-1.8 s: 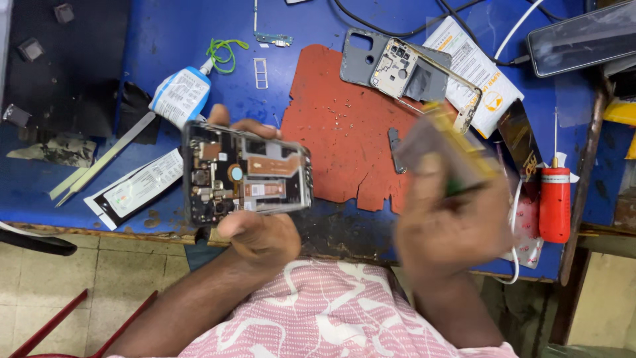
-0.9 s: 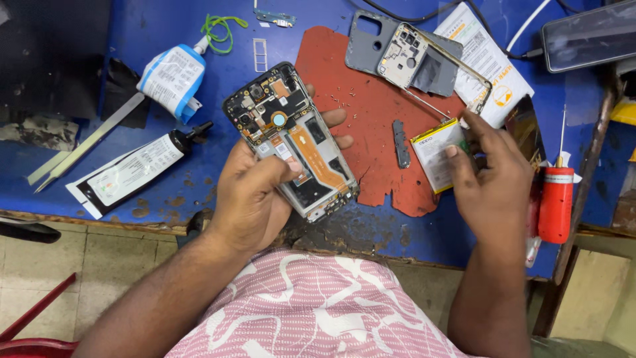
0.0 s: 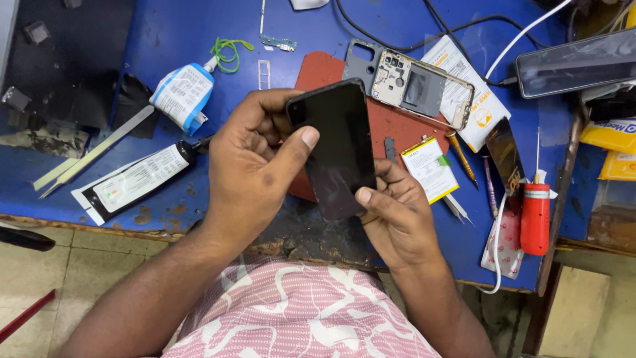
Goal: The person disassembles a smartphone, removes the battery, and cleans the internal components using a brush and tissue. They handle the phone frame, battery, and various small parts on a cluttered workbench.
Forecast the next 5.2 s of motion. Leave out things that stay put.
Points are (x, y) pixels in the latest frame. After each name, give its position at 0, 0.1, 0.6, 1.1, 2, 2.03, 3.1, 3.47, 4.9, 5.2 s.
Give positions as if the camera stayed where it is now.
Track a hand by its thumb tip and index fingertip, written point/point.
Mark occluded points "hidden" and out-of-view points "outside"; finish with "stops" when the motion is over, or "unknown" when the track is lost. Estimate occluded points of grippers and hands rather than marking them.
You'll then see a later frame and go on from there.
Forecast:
opened black smartphone: (333, 149) (335, 150) (339, 165) (301, 181) (265, 199) (264, 200) (274, 221) (273, 215) (296, 219) (294, 218)
purple toothbrush: hidden hidden hidden hidden (492, 153) (492, 153) (494, 144) (527, 170) hidden outside
black strip with gold lettering: (505, 155) (505, 155) (505, 155) (505, 155) (526, 138) (517, 141) (525, 137) stops
left hand: (311, 133)/(304, 101) (312, 136)/(308, 106) (321, 155)/(317, 128) (312, 152)/(317, 124) (267, 167)/(273, 152) (267, 168)/(273, 152) (276, 189)/(285, 172) (278, 184)/(286, 168) (306, 186)/(314, 171) (304, 183)/(310, 170)
right hand: (366, 195)/(366, 168) (362, 194)/(361, 169) (363, 194)/(363, 175) (325, 208)/(326, 187) (509, 186)/(518, 164) (514, 188)/(522, 167) (492, 154)/(504, 146) (538, 159)/(533, 157) outside outside

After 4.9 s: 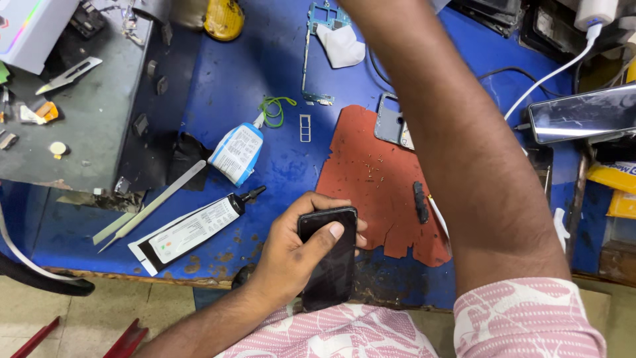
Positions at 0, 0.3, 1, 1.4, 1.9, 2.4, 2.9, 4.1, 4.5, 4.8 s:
purple toothbrush: hidden (385, 44) (396, 220) (389, 219) (392, 219) (393, 220) (388, 221) (397, 164) (412, 157) (390, 180)
left hand: (338, 226)/(345, 211) (336, 223)/(341, 210) (338, 227)/(342, 216) (339, 228)/(343, 219) (339, 229)/(343, 219) (340, 231)/(342, 223) (341, 232)/(341, 223) (341, 241)/(335, 234) (344, 237)/(340, 228) (342, 239)/(341, 230)
right hand: (328, 10)/(324, 3) (353, 8)/outside (385, 229)/(380, 217) (369, 235)/(371, 216) (369, 237)/(372, 214) (365, 240)/(368, 221) (368, 243)/(369, 224) (395, 194)/(375, 191) (397, 190)/(378, 189) (383, 203)/(375, 204)

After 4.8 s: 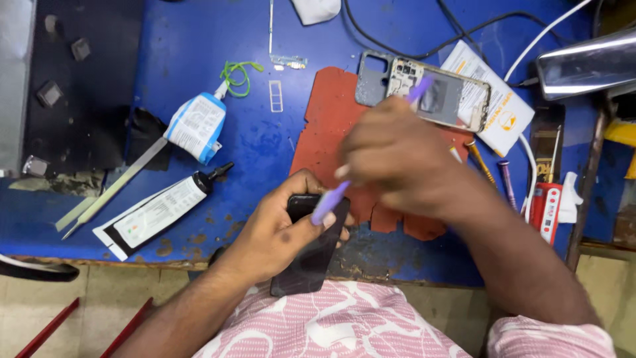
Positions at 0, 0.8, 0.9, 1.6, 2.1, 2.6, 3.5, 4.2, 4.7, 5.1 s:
opened black smartphone: (311, 245) (311, 245) (308, 246) (310, 247) (306, 243) (267, 228) (321, 261) (316, 258) (320, 255) (324, 240)
purple toothbrush: (372, 150) (373, 149) (355, 153) (381, 122) (408, 125) (377, 200) stops
white tissue: (569, 197) (569, 197) (569, 197) (569, 197) (569, 197) (569, 197) (311, 228) (309, 232) (322, 233) (357, 211)
left hand: (328, 216)/(327, 207) (329, 218)/(326, 208) (327, 217)/(323, 209) (326, 221)/(325, 210) (319, 213)/(315, 203) (268, 207)/(266, 186) (340, 255)/(347, 160) (346, 257)/(350, 145) (348, 262)/(350, 146) (356, 269)/(346, 140)
right hand: (371, 177)/(359, 178) (368, 180)/(352, 175) (363, 186)/(352, 173) (359, 151)/(350, 154) (398, 131)/(388, 127) (453, 200)/(453, 198) (343, 249)/(344, 234) (341, 255)/(331, 229) (351, 249)/(347, 226) (374, 229)/(376, 211)

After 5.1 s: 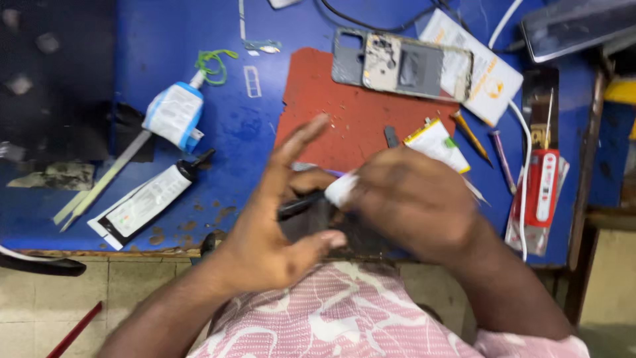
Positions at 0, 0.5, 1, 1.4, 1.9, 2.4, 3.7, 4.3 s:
opened black smartphone: (308, 219) (316, 218) (318, 232) (307, 236) (319, 190) (313, 201) (312, 235) (310, 235)
white tissue: (341, 189) (380, 181) (319, 179) (383, 143) (304, 206) (317, 196) (339, 177) (340, 180)
left hand: (342, 245)/(324, 119) (339, 246)/(322, 117) (338, 268)/(349, 213) (333, 251)/(341, 145) (272, 215)/(314, 113) (267, 219)/(305, 120) (261, 173)/(324, 117) (265, 187)/(323, 119)
right hand: (357, 205)/(356, 185) (421, 165)/(403, 164) (332, 191)/(327, 173) (404, 138)/(392, 136) (300, 216)/(310, 207) (314, 201)/(322, 195) (337, 189)/(339, 182) (331, 198)/(333, 185)

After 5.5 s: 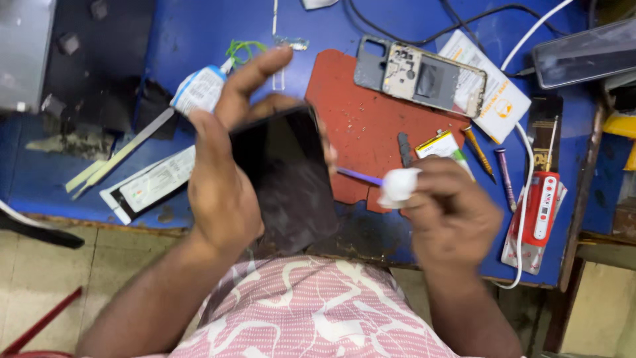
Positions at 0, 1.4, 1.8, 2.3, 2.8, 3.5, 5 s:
opened black smartphone: (285, 179) (313, 158) (310, 168) (313, 159) (314, 154) (275, 149) (339, 165)
purple toothbrush: (360, 176) (360, 176) (360, 176) (360, 176) (360, 176) (380, 174) (420, 152)
white tissue: (399, 187) (489, 183) (496, 178) (512, 175) (497, 162) stops
left hand: (193, 122)/(284, 68) (325, 174)/(325, 128) (317, 178)/(321, 137) (312, 182)/(324, 127) (327, 200)/(319, 123) (197, 152)/(279, 118) (212, 168)/(210, 208)
right hand: (399, 192)/(398, 183) (501, 182)/(508, 181) (505, 175)/(526, 175) (523, 172)/(530, 163) (499, 180)/(496, 173) (391, 194)/(390, 174) (352, 206)/(374, 145)

